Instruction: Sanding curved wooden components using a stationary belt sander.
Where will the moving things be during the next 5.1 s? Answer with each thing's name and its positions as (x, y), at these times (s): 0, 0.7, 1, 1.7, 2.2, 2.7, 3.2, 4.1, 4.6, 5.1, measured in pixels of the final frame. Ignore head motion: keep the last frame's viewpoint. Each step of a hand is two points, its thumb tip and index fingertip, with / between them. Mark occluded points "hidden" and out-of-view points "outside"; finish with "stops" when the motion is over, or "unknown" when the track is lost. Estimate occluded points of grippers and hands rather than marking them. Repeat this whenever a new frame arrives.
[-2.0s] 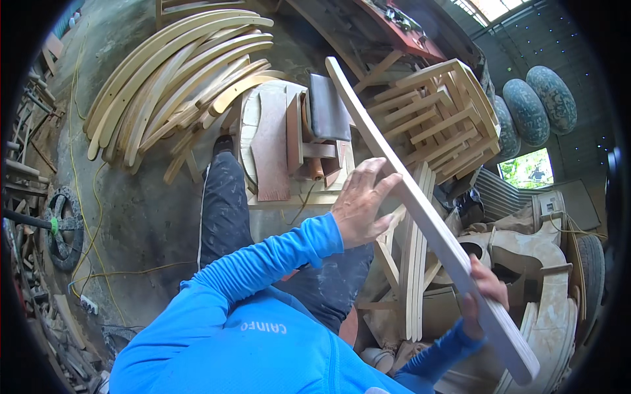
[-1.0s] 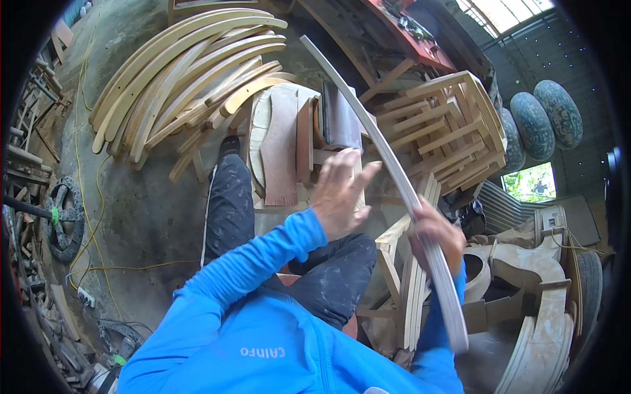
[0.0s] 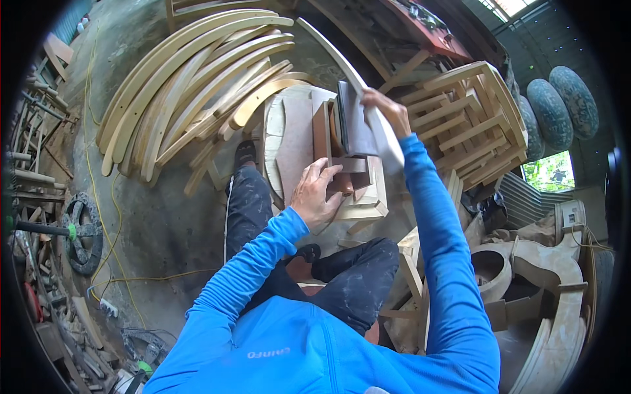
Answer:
pale curved wooden slat: (363, 96) (406, 202) (414, 213) (378, 105) (419, 199) (488, 229) (536, 184) (512, 63) (510, 80) (489, 237)
left hand: (336, 194)/(337, 167) (406, 208)/(406, 206) (411, 215)/(416, 220) (329, 194)/(332, 188) (374, 175)/(399, 139) (442, 177)/(454, 160) (462, 135)/(463, 120) (466, 86)/(455, 65) (463, 113)/(453, 91) (475, 235)/(475, 229)
right hand: (371, 112)/(363, 104) (409, 312)/(414, 298) (395, 347)/(403, 315) (389, 136)/(391, 118) (426, 313)/(442, 290) (488, 392)/(501, 374) (523, 346)/(545, 345) unknown

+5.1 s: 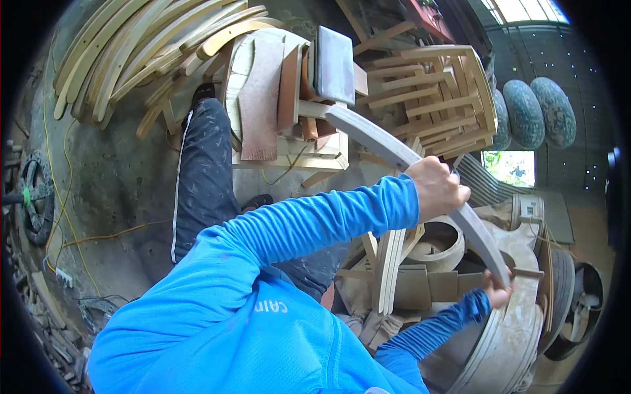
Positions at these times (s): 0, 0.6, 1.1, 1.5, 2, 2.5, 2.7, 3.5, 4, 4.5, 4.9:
pale curved wooden slat: (456, 207) (407, 202) (444, 204) (414, 256) (432, 236) (418, 235) (408, 237) (400, 205) (412, 218) stops
yellowish curved wooden slat: (237, 30) (237, 30) (237, 30) (237, 30) (237, 30) (237, 30) (237, 30) (237, 30) (249, 23) outside (332, 15)
left hand: (448, 198)/(449, 192) (422, 249)/(418, 237) (424, 174)/(429, 167) (289, 175)/(311, 152) (314, 282)/(328, 262) (304, 238)/(315, 228) (314, 245)/(327, 234) (285, 175)/(292, 159) (216, 44)/(210, 51) (258, 60)/(251, 50) (347, 73)/(349, 73)
right hand: (516, 279)/(510, 276) (453, 253)/(446, 258) (503, 294)/(514, 289) (480, 293)/(486, 279) (421, 231)/(421, 224) (383, 276)/(395, 272) (390, 265)/(399, 263) (389, 251)/(399, 249) (354, 241)/(363, 232) (345, 240)/(350, 230) (372, 253)/(408, 221)

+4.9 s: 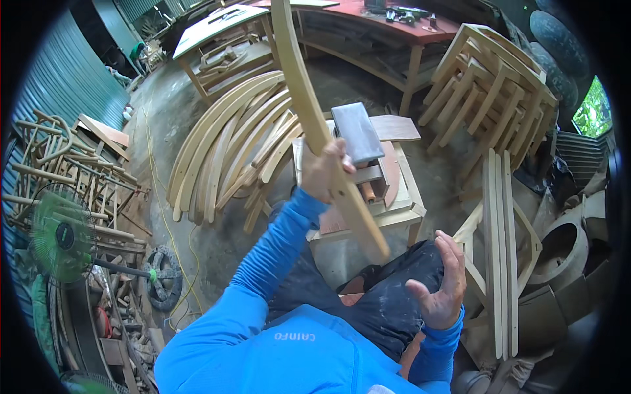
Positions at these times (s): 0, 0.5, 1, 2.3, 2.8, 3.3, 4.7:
yellowish curved wooden slat: (308, 108) (360, 166) (402, 231) (389, 238) (376, 214) (382, 218) (371, 163)
left hand: (333, 143)/(342, 140) (352, 127)/(353, 132) (371, 148)/(353, 119) (367, 146)/(358, 123) (355, 119)/(347, 101) (366, 144)/(356, 121) (367, 126)/(359, 107)
right hand: (403, 281)/(439, 239) (429, 313)/(438, 287) (425, 333)/(441, 309) (424, 360)/(440, 332) (411, 313)/(425, 284) (414, 329)/(431, 298) (407, 292)/(413, 266)

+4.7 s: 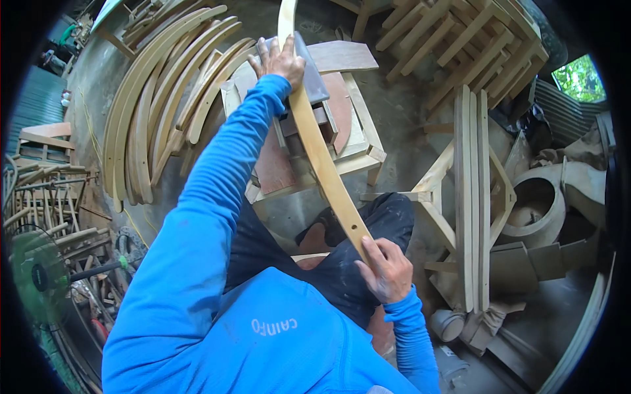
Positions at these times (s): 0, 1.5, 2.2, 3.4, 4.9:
yellowish curved wooden slat: (302, 108) (261, 14) (295, 69) (266, 25) (327, 147)
left hand: (298, 59)/(286, 36) outside (311, 67)/(292, 44) (286, 13)/(267, 0) (336, 136)/(303, 97)
right hand: (361, 264)/(365, 238) (283, 58)/(282, 39) (363, 195)/(353, 165) (303, 103)/(289, 77) (402, 270)/(411, 239)

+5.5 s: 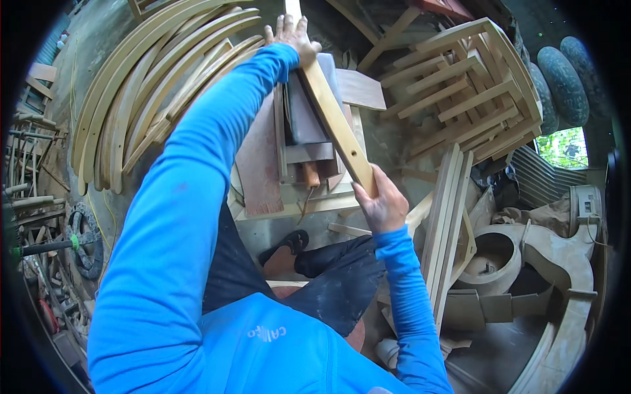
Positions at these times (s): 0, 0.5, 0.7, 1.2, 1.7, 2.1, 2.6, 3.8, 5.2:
yellowish curved wooden slat: (308, 64) (313, 118) (321, 199) (323, 261) (317, 180) (317, 202) (320, 273) (305, 76) (387, 207)
left hand: (314, 44)/(300, 16) (311, 68)/(298, 35) (310, 81)/(301, 46) (316, 140)/(308, 98) (302, 39)/(298, 14) (300, 49)/(294, 27) (314, 162)/(306, 121) (310, 35)/(300, 12) (398, 212)/(390, 196)
right hand: (354, 186)/(371, 164) (361, 272)/(375, 248) (371, 332)/(380, 313) (375, 368)/(379, 355) (380, 313)/(389, 295) (377, 325)/(383, 309) (374, 380)/(380, 372) (341, 224)/(362, 189) (367, 327)/(382, 316)

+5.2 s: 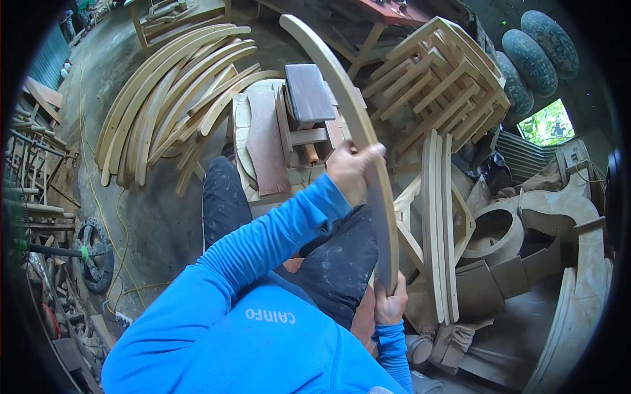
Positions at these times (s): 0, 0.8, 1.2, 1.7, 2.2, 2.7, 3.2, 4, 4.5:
yellowish curved wooden slat: (370, 153) (374, 202) (363, 180) (340, 119) (332, 127) (370, 197) (351, 143) (345, 144) (372, 192)
left hand: (376, 145)/(369, 142) (352, 128)/(336, 100) (340, 102)/(322, 80) (300, 49)/(287, 36) (276, 45)/(265, 33) (350, 137)/(336, 111) (325, 80)/(312, 64) (307, 69)/(294, 55) (361, 206)/(383, 186)
right hand: (379, 280)/(391, 267) (369, 334)/(383, 312) (368, 322)/(385, 301) (368, 216)/(370, 212) (361, 203)/(359, 196) (389, 337)/(388, 329) (382, 272)/(375, 270) (373, 246)/(366, 243) (408, 318)/(419, 309)

